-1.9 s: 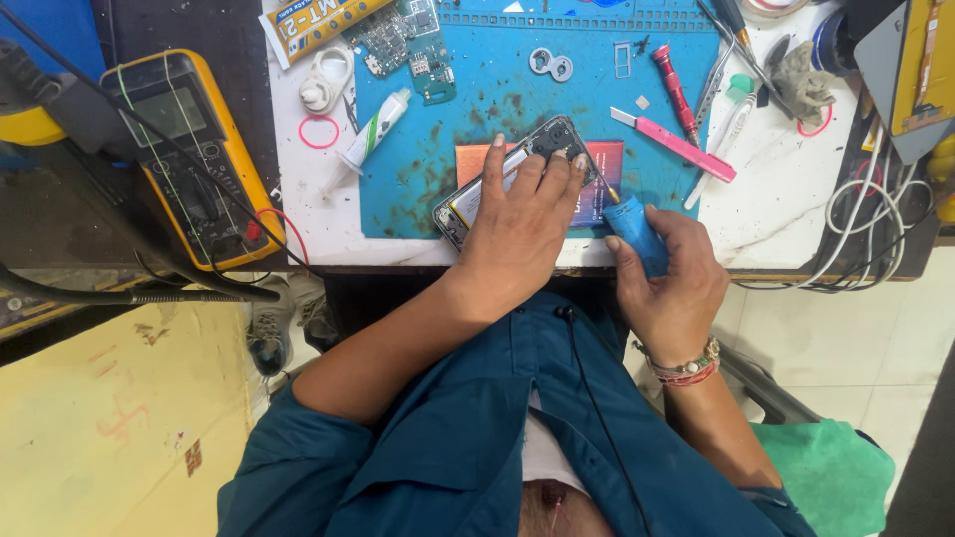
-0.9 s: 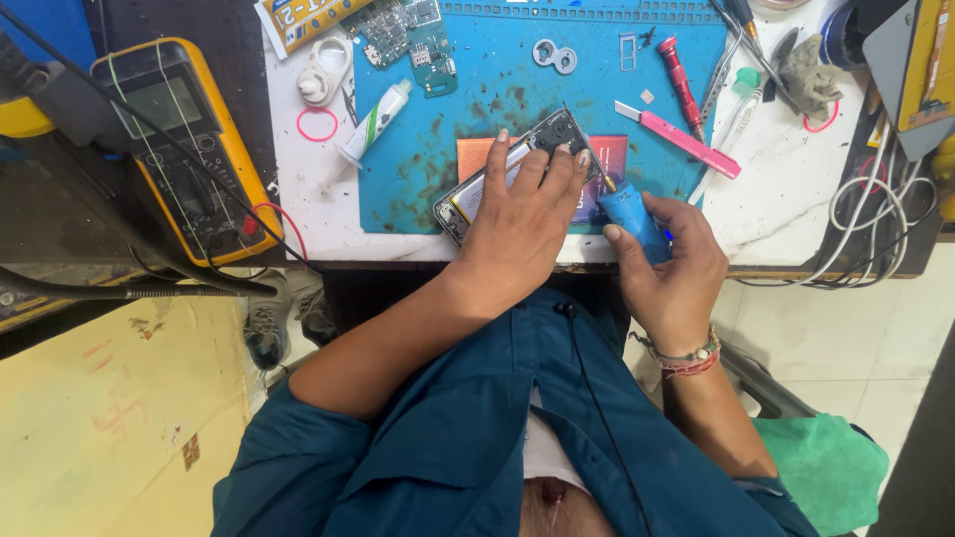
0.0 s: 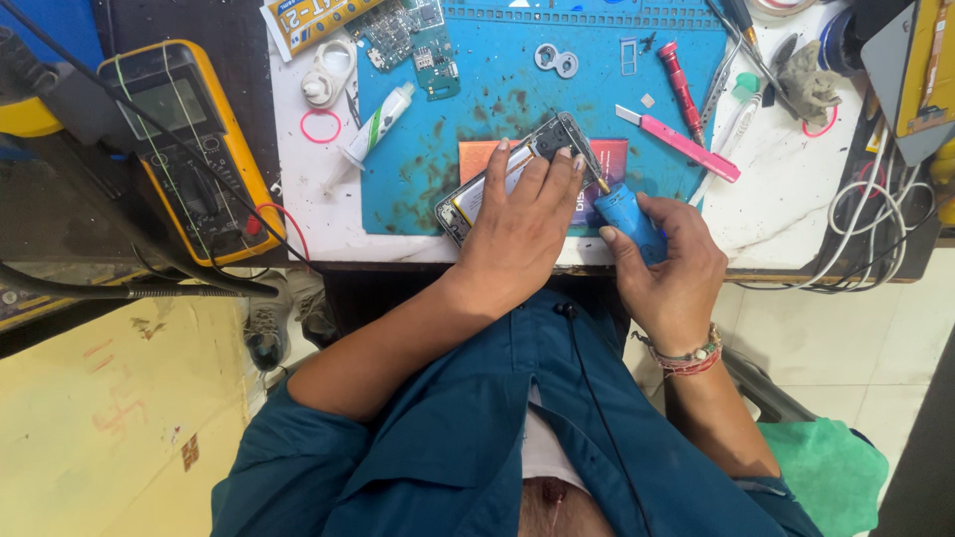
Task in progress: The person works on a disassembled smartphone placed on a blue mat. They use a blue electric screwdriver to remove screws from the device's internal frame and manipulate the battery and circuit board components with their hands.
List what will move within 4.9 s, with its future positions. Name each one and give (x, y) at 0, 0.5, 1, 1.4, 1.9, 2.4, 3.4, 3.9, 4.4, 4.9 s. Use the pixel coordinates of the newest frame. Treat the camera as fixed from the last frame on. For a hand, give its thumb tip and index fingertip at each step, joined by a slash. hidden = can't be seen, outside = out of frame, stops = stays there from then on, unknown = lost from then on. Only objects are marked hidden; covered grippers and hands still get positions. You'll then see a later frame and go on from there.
blue electric screwdriver: (628, 221) (626, 220) (626, 222) (626, 222) (621, 222) (617, 221) (608, 242) (605, 245) stops
left hand: (557, 217)/(575, 156) (554, 221)/(571, 162) (548, 221)/(563, 166) (554, 221)/(523, 166) (553, 220)/(526, 162) (552, 221)/(525, 162) (549, 222)/(525, 162) (546, 223)/(524, 160) (551, 222)/(525, 162) (521, 244)/(491, 180)
right hand: (607, 228)/(643, 205) (606, 228)/(639, 203) (605, 228)/(640, 205) (605, 229)/(638, 204) (602, 230)/(635, 205) (597, 228)/(629, 205) (591, 245)/(622, 219) (587, 251)/(618, 223) (587, 254)/(615, 222) (581, 258)/(612, 227)

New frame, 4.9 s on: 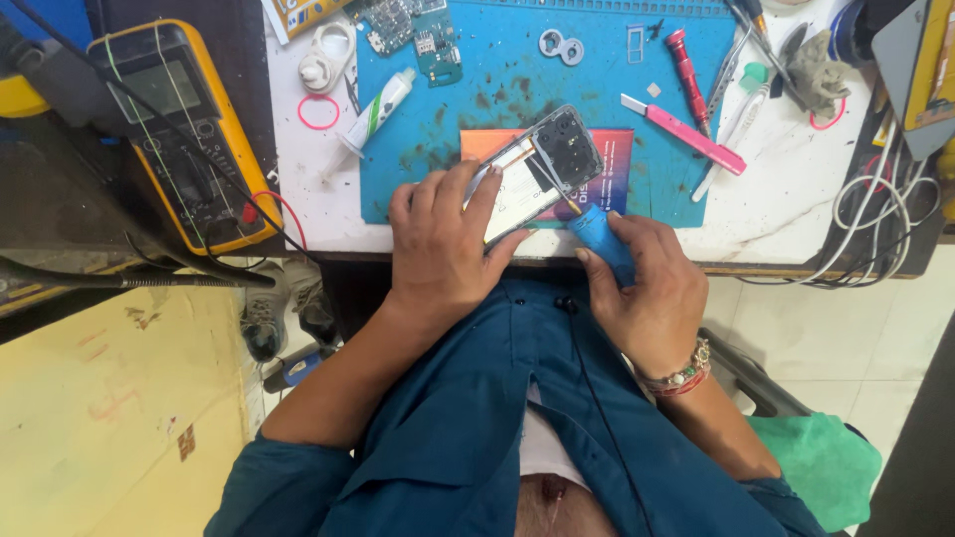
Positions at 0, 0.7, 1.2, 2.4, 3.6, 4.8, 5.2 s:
disassembled smartphone: (519, 176) (537, 166) stops
left hand: (522, 236)/(493, 171) (542, 224)/(512, 161) stops

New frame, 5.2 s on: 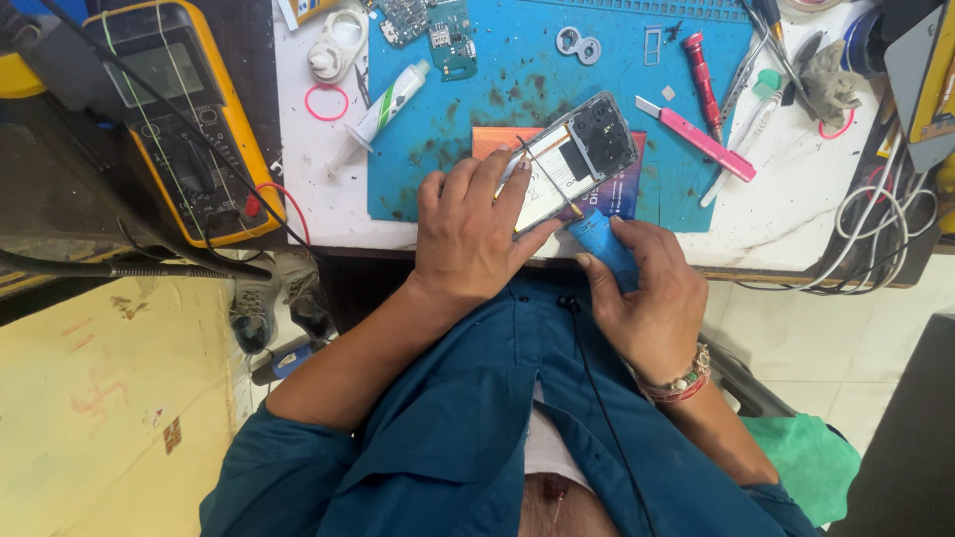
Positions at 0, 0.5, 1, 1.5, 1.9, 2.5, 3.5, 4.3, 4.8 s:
left hand: (552, 228)/(522, 163) (550, 230)/(520, 164) (550, 230)/(520, 165) (552, 232)/(521, 166) (551, 232)/(521, 168) (552, 229)/(520, 166) (533, 244)/(477, 167) stops
right hand: (583, 256)/(617, 225) (583, 251)/(618, 225) (588, 247)/(619, 222) (587, 250)/(617, 224) (588, 252)/(618, 222) (591, 247)/(623, 223) (574, 261)/(608, 229) (569, 263)/(602, 238) (571, 260)/(602, 237)

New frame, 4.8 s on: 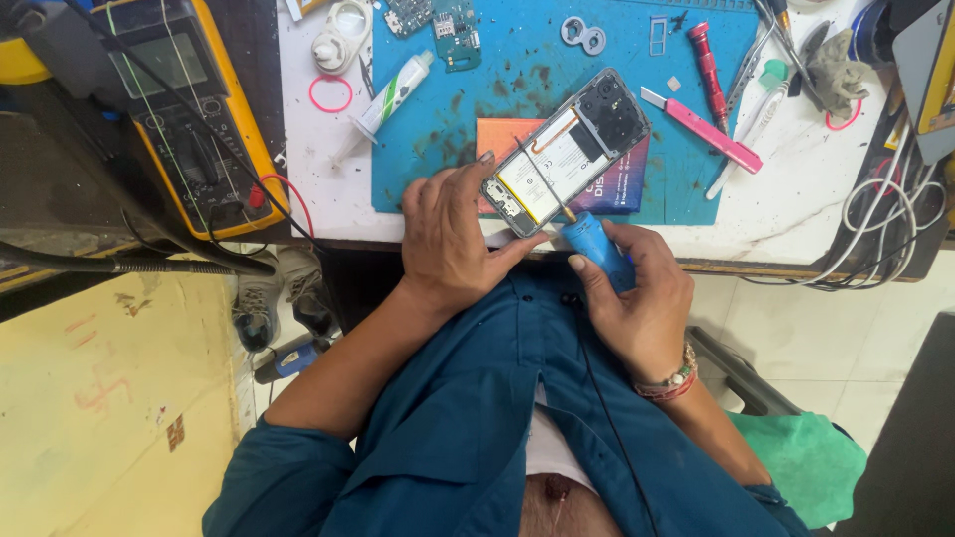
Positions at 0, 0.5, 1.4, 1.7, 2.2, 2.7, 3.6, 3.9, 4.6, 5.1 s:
disassembled smartphone: (566, 152) (565, 151) (564, 149) (564, 149) (566, 148) (568, 145) (567, 145) (569, 144) (583, 133) (583, 133)
blue electric screwdriver: (598, 251) (595, 251) (588, 256) (588, 257) (579, 263) (582, 266) (599, 284) (610, 278) (539, 248) (548, 253)
pink utility knife: (703, 130) (703, 130) (703, 130) (703, 130) (703, 130) (703, 130) (703, 130) (703, 130) (700, 114) (647, 222)
left hand: (541, 237)/(485, 161) (542, 236)/(484, 159) (540, 246)/(483, 157) (542, 251)/(472, 145) (533, 258)/(498, 106) (534, 260)/(496, 107) (530, 251)/(496, 109) (532, 245)/(505, 116) (571, 243)/(567, 184) (582, 254)/(575, 206)
right hand: (576, 252)/(607, 229) (576, 257)/(603, 233) (569, 264)/(599, 234) (569, 267)/(596, 234) (562, 276)/(587, 240) (561, 278)/(584, 244) (586, 303)/(599, 262) (590, 291)/(622, 256) (686, 126)/(702, 91) (660, 244)/(654, 232)

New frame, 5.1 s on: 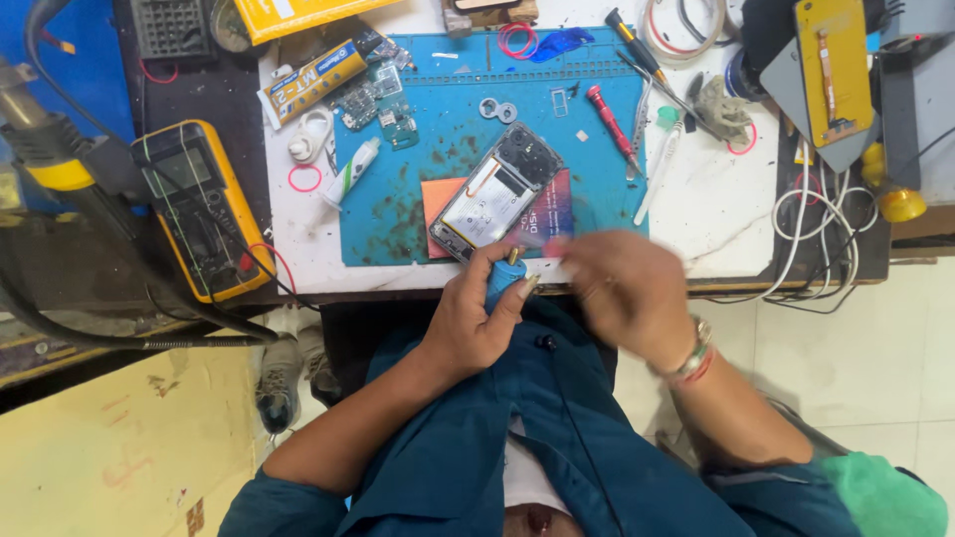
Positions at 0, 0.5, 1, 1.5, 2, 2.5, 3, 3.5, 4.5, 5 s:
blue electric screwdriver: (500, 291) (514, 297) (515, 301) (513, 294) (512, 295) (512, 297) (512, 303) (511, 297) (387, 314) (424, 312)
pink utility knife: (567, 251) (712, 140) (707, 142) (598, 224) (588, 252) (674, 184) (693, 160) (716, 111) (521, 209) (711, 124)
left hand: (527, 287)/(518, 249) (535, 300)/(525, 262) (536, 302)/(527, 268) (533, 296)/(524, 259) (531, 296)/(523, 261) (526, 303)/(519, 266) (526, 308)/(521, 274) (524, 304)/(519, 265) (396, 300)/(388, 267) (418, 289)/(414, 255)
right hand: (577, 265)/(569, 256) (714, 150)/(710, 145) (713, 145)/(698, 141) (627, 256)/(605, 221) (617, 278)/(599, 264) (679, 189)/(672, 190) (691, 158)/(686, 160) (699, 150)/(704, 117) (729, 189)/(723, 189) (659, 202)/(692, 173)

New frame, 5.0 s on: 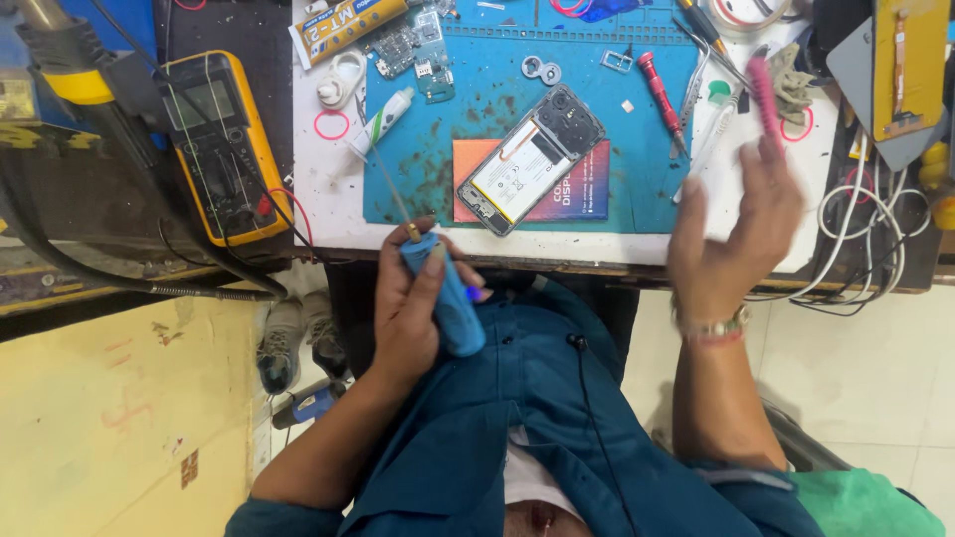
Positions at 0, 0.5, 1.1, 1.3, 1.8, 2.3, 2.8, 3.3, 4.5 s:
blue electric screwdriver: (439, 283) (598, 282) (576, 291) (574, 290) (574, 292) (573, 293) (570, 291) (567, 288) (561, 279)
pink utility knife: (766, 107) (749, 120) stops
left hand: (435, 258)/(432, 223) (505, 275)/(456, 195) (505, 240)/(474, 171) stops
right hand: (700, 187)/(744, 158) (589, 300)/(603, 258) (562, 303)/(582, 270) (562, 304)/(582, 270) (561, 307)/(579, 271) (560, 306)/(580, 273) (557, 305)/(578, 270) (552, 301)/(573, 271) (545, 292)/(568, 259)

